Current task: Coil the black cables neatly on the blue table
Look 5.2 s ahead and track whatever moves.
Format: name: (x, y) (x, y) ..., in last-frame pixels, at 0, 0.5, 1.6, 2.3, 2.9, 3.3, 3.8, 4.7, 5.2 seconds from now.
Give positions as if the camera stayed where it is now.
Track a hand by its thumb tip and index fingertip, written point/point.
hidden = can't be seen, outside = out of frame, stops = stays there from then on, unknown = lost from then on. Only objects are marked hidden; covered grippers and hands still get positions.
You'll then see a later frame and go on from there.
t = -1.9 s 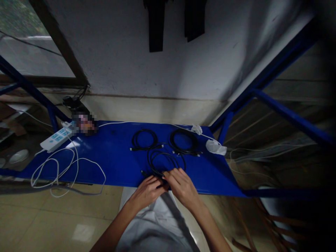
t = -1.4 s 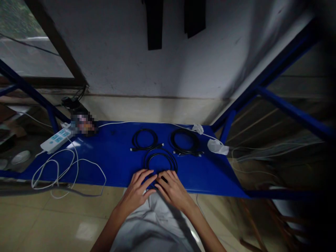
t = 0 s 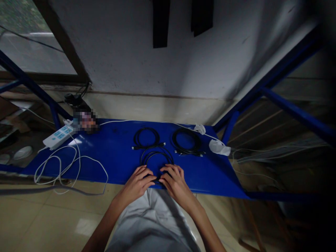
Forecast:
left hand: (154, 184)/(158, 178) (154, 184)/(158, 178) (152, 182)/(156, 178) (126, 135)/(129, 133) (128, 155)/(130, 150) (152, 168)/(150, 162) (179, 186)/(189, 176) (157, 153)/(159, 150) (157, 151)/(160, 150)
right hand: (161, 180)/(161, 180) (169, 181)/(166, 179) (174, 176)/(175, 163) (170, 179)/(166, 173) (164, 171)/(160, 167) (157, 170)/(156, 170) (161, 164)/(158, 160) (163, 155)/(160, 154) (164, 152)/(161, 151)

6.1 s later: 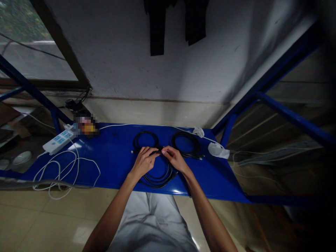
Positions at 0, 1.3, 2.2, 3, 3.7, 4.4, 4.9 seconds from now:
coiled black cable: (158, 169) (158, 170) (158, 172) (157, 173) (157, 171) (151, 151) (147, 143)
left hand: (153, 156)/(161, 154) (160, 158)/(163, 157) (160, 155)/(161, 153) (160, 156)/(162, 157) (160, 193)/(162, 181) (148, 167)/(157, 160) (152, 163)/(158, 153)
right hand: (163, 151)/(162, 153) (162, 152)/(161, 154) (160, 157)/(159, 156) (160, 157)/(158, 156) (160, 157)/(156, 154) (153, 140)/(149, 136) (151, 137)/(149, 133)

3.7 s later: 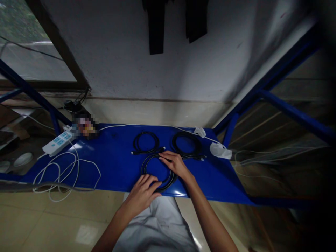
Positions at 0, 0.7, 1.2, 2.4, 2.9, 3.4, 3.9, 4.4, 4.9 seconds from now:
coiled black cable: (158, 173) (152, 152) (147, 144) stops
left hand: (160, 196)/(163, 183) (148, 168)/(157, 162) (152, 165)/(158, 155) unknown
right hand: (161, 159)/(156, 155) (153, 141)/(149, 137) (151, 138)/(149, 133) unknown

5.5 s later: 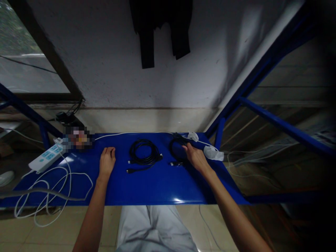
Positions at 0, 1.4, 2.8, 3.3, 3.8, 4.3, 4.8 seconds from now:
coiled black cable: (182, 149) (161, 177) (162, 181) (164, 181) (161, 184) (159, 183) (155, 187)
left hand: (114, 150)/(116, 148) (148, 196)/(156, 192) (153, 201)/(153, 197) (165, 178)/(162, 182) (162, 178)/(160, 182) (151, 176)/(157, 165) (156, 163)/(158, 161)
right hand: (183, 147)/(185, 150) (159, 186)/(162, 191) (162, 201)/(157, 190) (164, 166)/(165, 155) (164, 165)/(163, 166) (161, 163)/(158, 165) (155, 171)/(154, 164)

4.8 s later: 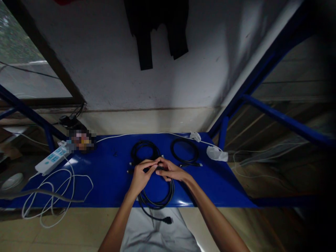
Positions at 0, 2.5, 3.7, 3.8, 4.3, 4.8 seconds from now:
coiled black cable: (157, 189) (157, 195) stops
right hand: (156, 172)/(155, 166) (159, 170)/(161, 172) stops

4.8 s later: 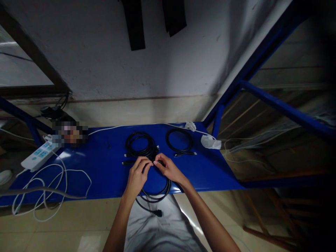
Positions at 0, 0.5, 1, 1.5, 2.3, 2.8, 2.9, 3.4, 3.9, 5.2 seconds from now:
left hand: (150, 164)/(152, 163) (152, 165)/(153, 164) (151, 165)/(154, 161) (149, 166)/(156, 158) (150, 165)/(154, 161) (150, 164)/(153, 162) (150, 164)/(153, 162) (150, 165)/(154, 160) (149, 165)/(153, 162) (149, 172)/(156, 162)

